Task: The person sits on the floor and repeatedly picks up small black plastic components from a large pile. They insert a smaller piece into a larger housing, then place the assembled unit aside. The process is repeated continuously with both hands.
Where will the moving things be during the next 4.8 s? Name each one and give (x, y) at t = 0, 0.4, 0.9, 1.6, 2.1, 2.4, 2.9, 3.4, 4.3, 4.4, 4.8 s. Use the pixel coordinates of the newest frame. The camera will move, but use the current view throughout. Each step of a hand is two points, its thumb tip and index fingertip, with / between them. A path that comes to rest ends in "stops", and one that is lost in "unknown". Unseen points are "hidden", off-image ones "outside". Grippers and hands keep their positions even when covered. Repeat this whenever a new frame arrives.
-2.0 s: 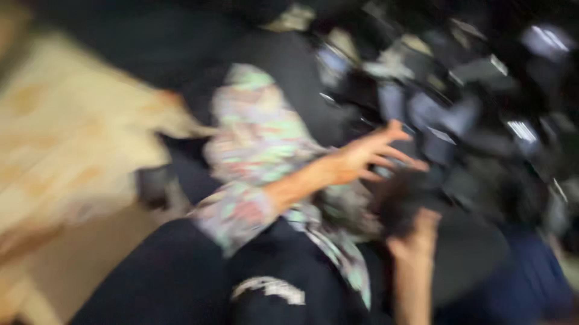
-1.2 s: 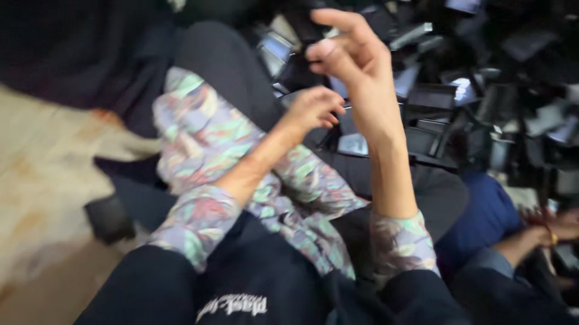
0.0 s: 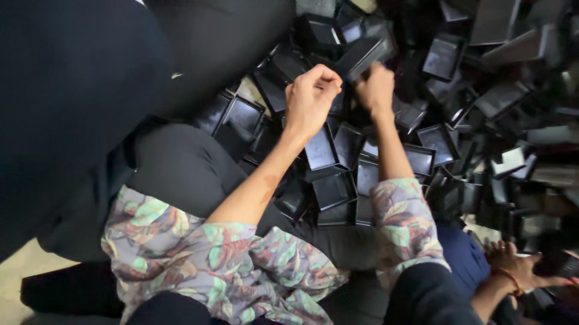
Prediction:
black plastic case half: (362, 58) (340, 87) (319, 83) (323, 95) (317, 94) (321, 97) (323, 107) (371, 146) (294, 294) stops
black plastic case half: hidden hidden hidden hidden (374, 61) (339, 90) (330, 107) (375, 142) (296, 293) stops
black plastic case half: hidden hidden hidden hidden hidden hidden hidden hidden (410, 63) (413, 70) (331, 121)
left hand: (338, 81)/(336, 83) (354, 89)/(326, 63) (334, 54)/(328, 46) (315, 54)/(332, 58) (303, 46)/(325, 56) (307, 53)/(332, 59) (311, 58)/(330, 67) (370, 113)/(363, 110) (348, 91)/(340, 92) (347, 90)/(334, 84) (333, 74)/(334, 63)
right hand: (360, 74)/(368, 67) (340, 123)/(346, 117) (374, 63)/(368, 62) (373, 68)/(372, 64) (372, 35)/(393, 19) (346, 110)/(351, 87) (313, 135)/(337, 99) (372, 161)/(380, 155) (405, 61)/(420, 46) (402, 72)/(415, 56) (328, 120)/(339, 96)

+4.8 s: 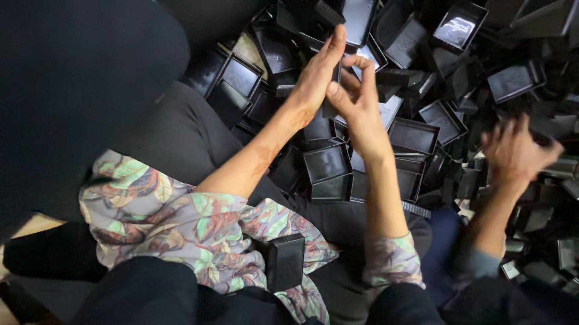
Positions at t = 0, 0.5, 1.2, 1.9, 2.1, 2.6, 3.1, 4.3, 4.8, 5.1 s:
black plastic case half: (334, 86) (334, 77) (335, 63) (337, 52) (340, 45) (402, 79) (272, 269) stops
black plastic case half: hidden hidden (354, 21) (347, 37) (345, 40) (410, 74) (274, 267) stops
black plastic case half: hidden hidden hidden hidden hidden hidden hidden (332, 100) (326, 87) (342, 93)
black plastic case half: hidden hidden hidden hidden hidden hidden hidden (358, 94) (353, 110) (353, 90)
left hand: (340, 32)/(343, 24) outside/(312, 3) (337, 3)/outside (335, 9)/(360, 6) (330, 14)/(355, 10) (386, 58)/(389, 43) (320, 18)/(328, 34) (352, 72)/(357, 67) (332, 34)/(351, 51) (347, 43)/(371, 52)
right hand: (331, 83)/(345, 58) (324, 11)/outside (356, 51)/(366, 24) (347, 56)/(362, 24) (339, 63)/(355, 23) (397, 95)/(424, 84) (342, 178)/(332, 163) (373, 109)/(376, 98) (333, 131)/(369, 86) (352, 105)/(374, 75)

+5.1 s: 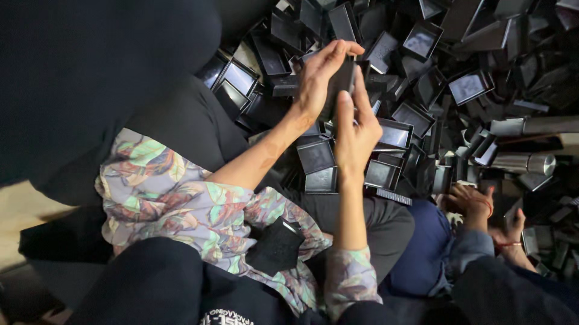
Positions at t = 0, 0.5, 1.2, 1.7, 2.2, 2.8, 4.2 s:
black plastic case half: (337, 86) (335, 74) (285, 241) (268, 257) stops
black plastic case half: (346, 83) (343, 72) (287, 239) (269, 256) stops
black plastic case half: hidden hidden hidden hidden (329, 85) (325, 100) (321, 83)
left hand: (340, 44)/(358, 53) (329, 33)/(349, 43) unknown
right hand: (345, 95)/(362, 71) (337, 108)/(362, 77) (318, 227)/(311, 204) (300, 107)/(309, 61) (367, 60)/(341, 61) (341, 72)/(344, 71) (381, 95)/(380, 65)

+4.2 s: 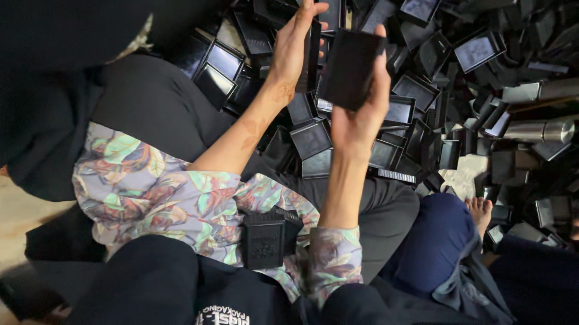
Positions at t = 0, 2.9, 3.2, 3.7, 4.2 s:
black plastic case half: (265, 244) (269, 239) (321, 187) hidden hidden
black plastic case half: (266, 243) (270, 239) (323, 185) hidden hidden
black plastic case half: (310, 56) (287, 248) (342, 202) hidden hidden
black plastic case half: (350, 70) (289, 249) (344, 203) hidden hidden
left hand: (304, 3)/(326, 8) (308, 13)/(316, 24) (292, 4)/(301, 16) (284, 35)/(289, 44) (250, 57)/(249, 63)
right hand: (373, 63)/(371, 30) (292, 260)/(274, 223) (362, 210)/(322, 156) outside (309, 63)/(312, 58)

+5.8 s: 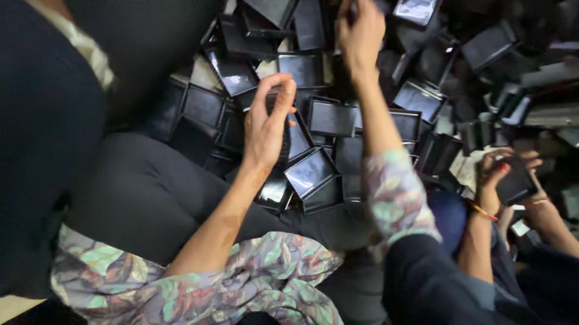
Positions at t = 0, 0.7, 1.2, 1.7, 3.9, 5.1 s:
black plastic case half: (280, 126) (288, 141) (270, 145) (274, 136) (271, 306) (271, 306)
black plastic case half: (354, 11) (305, 131) (276, 144) (277, 135) (273, 305) (273, 305)
black plastic case half: hidden hidden hidden hidden (288, 130) (276, 156)
left hand: (288, 86)/(290, 80) (287, 115)/(296, 106) (239, 93)/(266, 103) (250, 93)/(283, 107) (278, 89)/(293, 80) (284, 97)/(299, 78)
right hand: (343, 11)/(348, 3) (309, 141)/(307, 125) (273, 179)/(283, 137) (273, 169)/(287, 123) (422, 16)/(424, 25) (291, 150)/(309, 113)

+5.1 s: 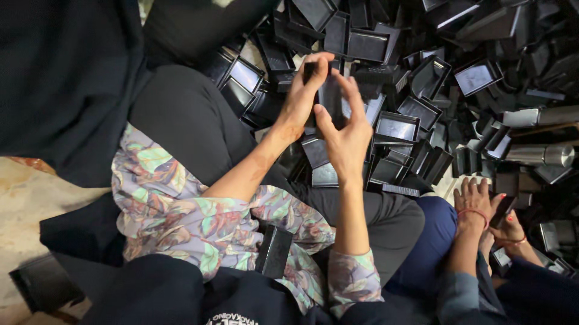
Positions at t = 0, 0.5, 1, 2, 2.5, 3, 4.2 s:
black plastic case half: (317, 88) (320, 95) (318, 87) (289, 239) stops
black plastic case half: (334, 95) (327, 93) (321, 86) (289, 239) stops
black plastic case half: hidden hidden hidden hidden hidden (310, 95) (324, 111)
left hand: (321, 62)/(332, 59) (307, 56)/(333, 66) (306, 61)/(330, 69) (299, 60)/(311, 80) (307, 63)/(304, 56) (301, 53)/(320, 68) (329, 70)/(334, 68)
right hand: (319, 107)/(339, 77) (327, 98)/(337, 75) (316, 103)/(329, 79) (379, 145)/(383, 137) (354, 101)/(353, 87) unknown

